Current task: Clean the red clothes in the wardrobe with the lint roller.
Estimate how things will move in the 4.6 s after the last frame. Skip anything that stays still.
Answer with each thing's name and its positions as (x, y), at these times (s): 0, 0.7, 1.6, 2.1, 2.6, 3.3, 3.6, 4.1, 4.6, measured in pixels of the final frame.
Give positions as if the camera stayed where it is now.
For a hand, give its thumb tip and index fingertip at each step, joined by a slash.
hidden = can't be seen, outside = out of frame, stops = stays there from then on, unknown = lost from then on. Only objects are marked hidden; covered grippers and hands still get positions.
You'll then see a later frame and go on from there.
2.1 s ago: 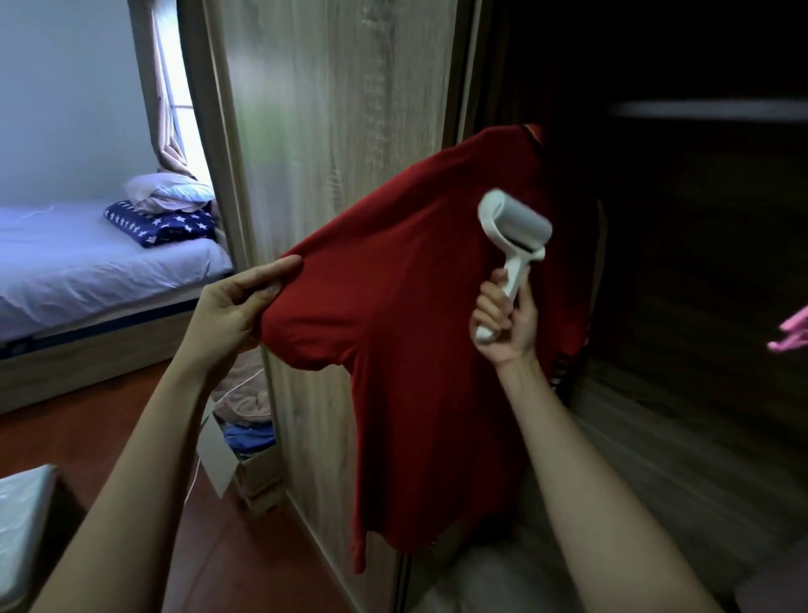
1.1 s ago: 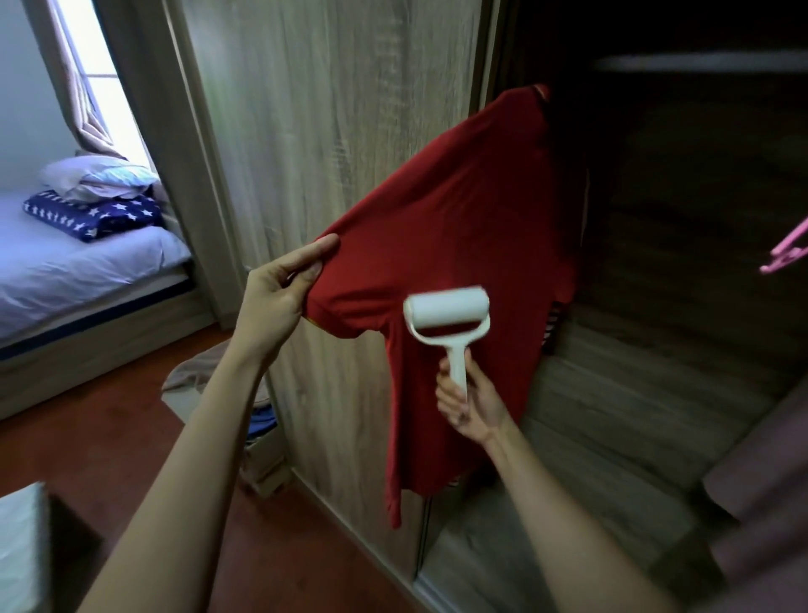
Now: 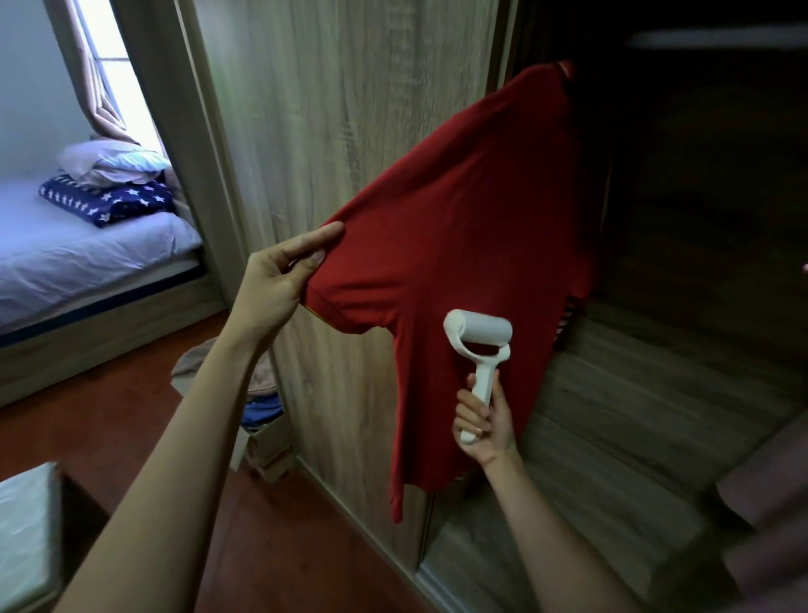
white lint roller: (482, 353) (557, 217) hidden hidden (439, 258) (451, 425) (474, 357) (534, 238) (578, 366)
red polo shirt: (473, 265) (467, 272) (454, 265) (447, 261) (494, 260) (470, 252) (471, 257) (477, 267) (510, 272)
right hand: (486, 373)/(463, 382) (544, 248)/(528, 254) unknown

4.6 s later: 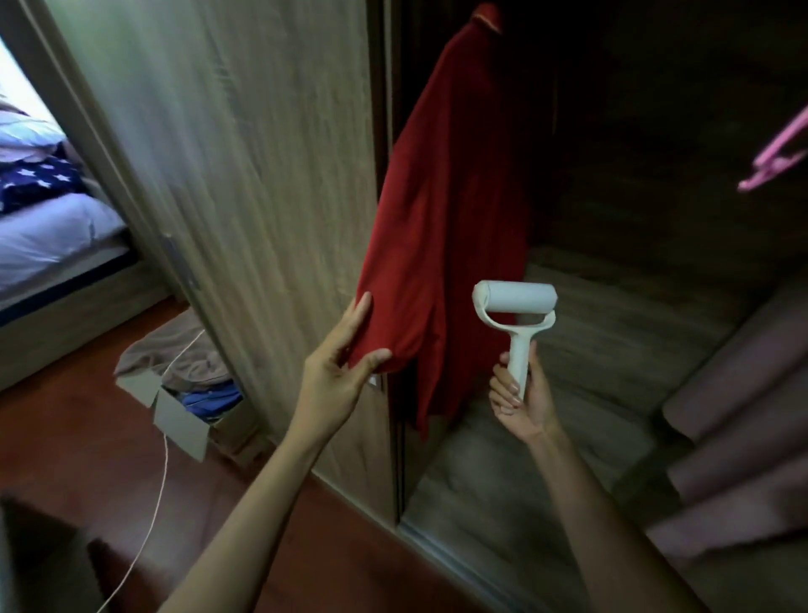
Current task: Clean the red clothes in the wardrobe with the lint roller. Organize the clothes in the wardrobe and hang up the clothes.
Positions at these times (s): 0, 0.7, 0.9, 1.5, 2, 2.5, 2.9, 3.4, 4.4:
white lint roller: (519, 324) (622, 437) (695, 600) hidden hidden hidden hidden hidden hidden
red polo shirt: (442, 227) (505, 35) stops
left hand: (389, 354)/(365, 298) (458, 388)/(469, 358) (463, 457)/(475, 425) unknown
right hand: (526, 344)/(500, 359) (623, 453)/(587, 462) (690, 600)/(640, 600) unknown

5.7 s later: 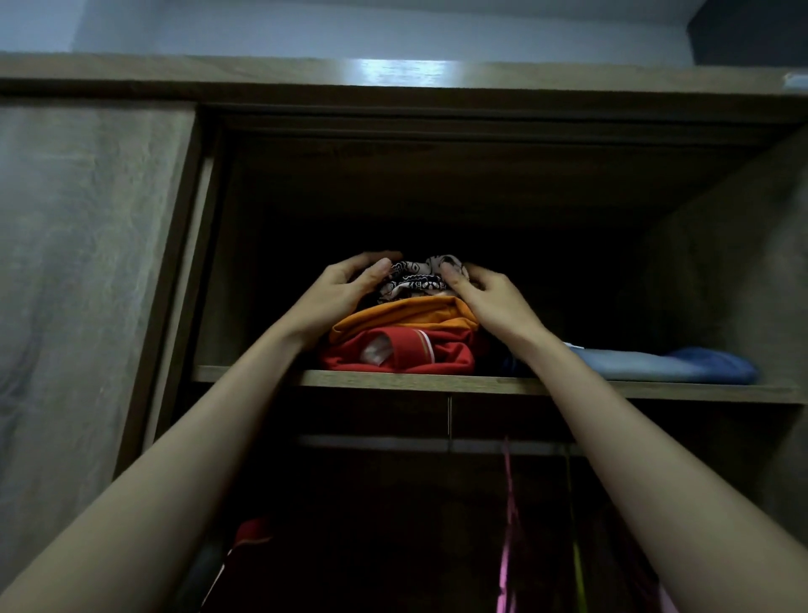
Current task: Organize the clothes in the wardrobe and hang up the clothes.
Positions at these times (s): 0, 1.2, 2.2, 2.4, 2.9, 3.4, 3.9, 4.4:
black and white patterned shorts: (417, 278) (475, 287) (652, 326) (641, 329) (628, 326) stops
left hand: (387, 263)/(403, 254) (452, 266)/(456, 210) (627, 315)/(619, 277) (609, 324)/(623, 285) (568, 345)/(567, 293) (360, 311)/(355, 270) (363, 300)/(359, 282) (349, 324)/(368, 290)
right hand: (442, 263)/(436, 268) (500, 266)/(510, 229) (692, 301)/(671, 270) (670, 329)/(656, 290) (723, 360)/(691, 309) (488, 303)/(489, 273) (455, 278)/(451, 294) (450, 277)/(432, 297)

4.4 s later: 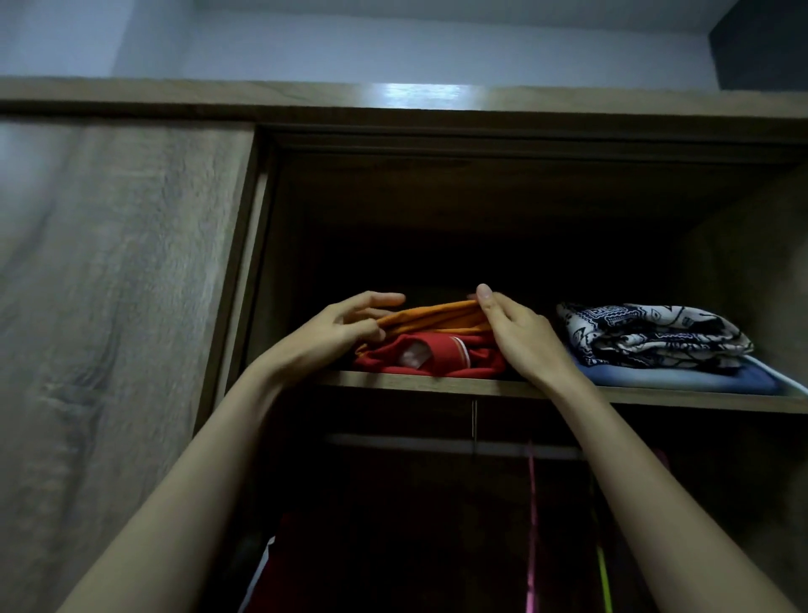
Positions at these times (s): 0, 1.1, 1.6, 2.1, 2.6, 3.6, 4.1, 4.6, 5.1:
orange T-shirt: (432, 319) (422, 298) (421, 291) (420, 295) (418, 308) (433, 337) (449, 328) outside outside
left hand: (390, 330)/(407, 298) (401, 327)/(399, 294) (382, 300)/(389, 283) (395, 298)/(401, 288) (398, 315)/(410, 272) (420, 336)/(404, 270) (416, 333)/(408, 253) outside outside
right hand: (486, 287)/(465, 305) (471, 268)/(446, 282) (472, 276)/(446, 283) (468, 286)/(447, 291) (453, 289)/(440, 289) (462, 320)/(467, 282) (487, 350)/(505, 272) outside outside

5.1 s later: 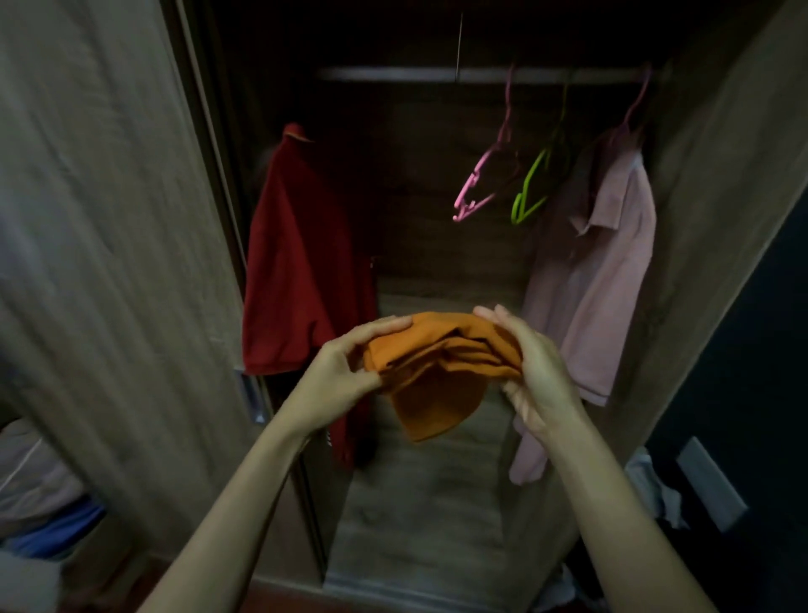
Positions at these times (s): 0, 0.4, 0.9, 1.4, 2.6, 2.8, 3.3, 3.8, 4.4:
orange T-shirt: (442, 364) (419, 360) (411, 363) (406, 367) (435, 453) (436, 452) (433, 411) (416, 418) (430, 410)
left hand: (405, 372)/(409, 318) (376, 315)/(386, 335) (367, 320)/(379, 323) (369, 321)/(383, 314) (450, 375)/(437, 334) (470, 395)/(434, 329) (414, 314)/(418, 318) (384, 315)/(389, 317) (363, 312)/(373, 267)
right hand: (493, 309)/(471, 311) (456, 354)/(464, 313) (485, 329)/(483, 320) (471, 325)/(474, 302) (475, 288)/(473, 309) (475, 294)/(471, 310) (481, 287)/(465, 298) (474, 326)/(461, 322) (541, 264)/(520, 278)

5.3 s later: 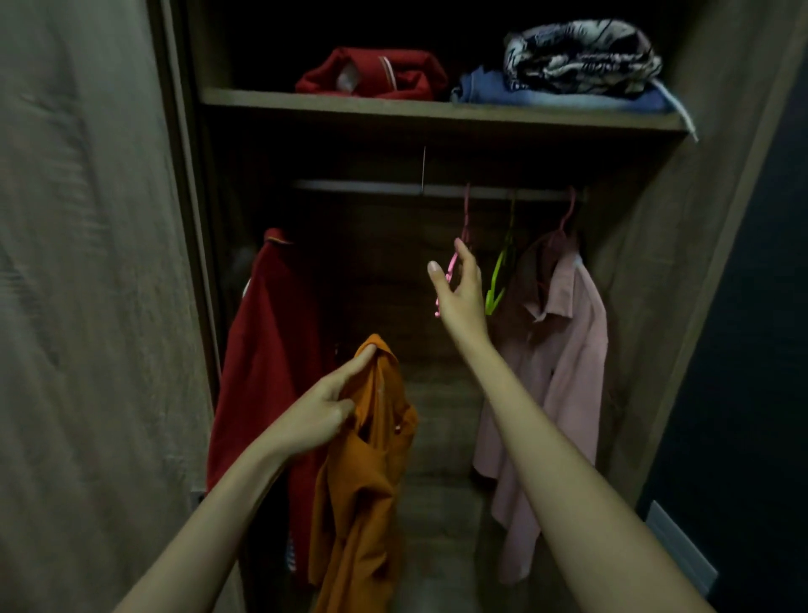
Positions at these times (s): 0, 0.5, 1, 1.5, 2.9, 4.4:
orange T-shirt: (362, 474) (341, 430) (344, 416) (325, 425) (418, 456) (398, 507)
pink plastic hanger: (454, 259) (452, 258) (464, 240) (436, 267) (496, 382) (405, 334)
left hand: (353, 402)/(373, 338) (335, 348)/(323, 294) (330, 350)/(321, 296) (318, 345)/(319, 301) (426, 327)/(435, 282) (333, 326)/(342, 310)
right hand: (431, 265)/(454, 242) (431, 272)/(474, 252) (457, 264)/(469, 257) (446, 305)/(455, 287) (558, 451)/(531, 425) (514, 367)/(502, 370)

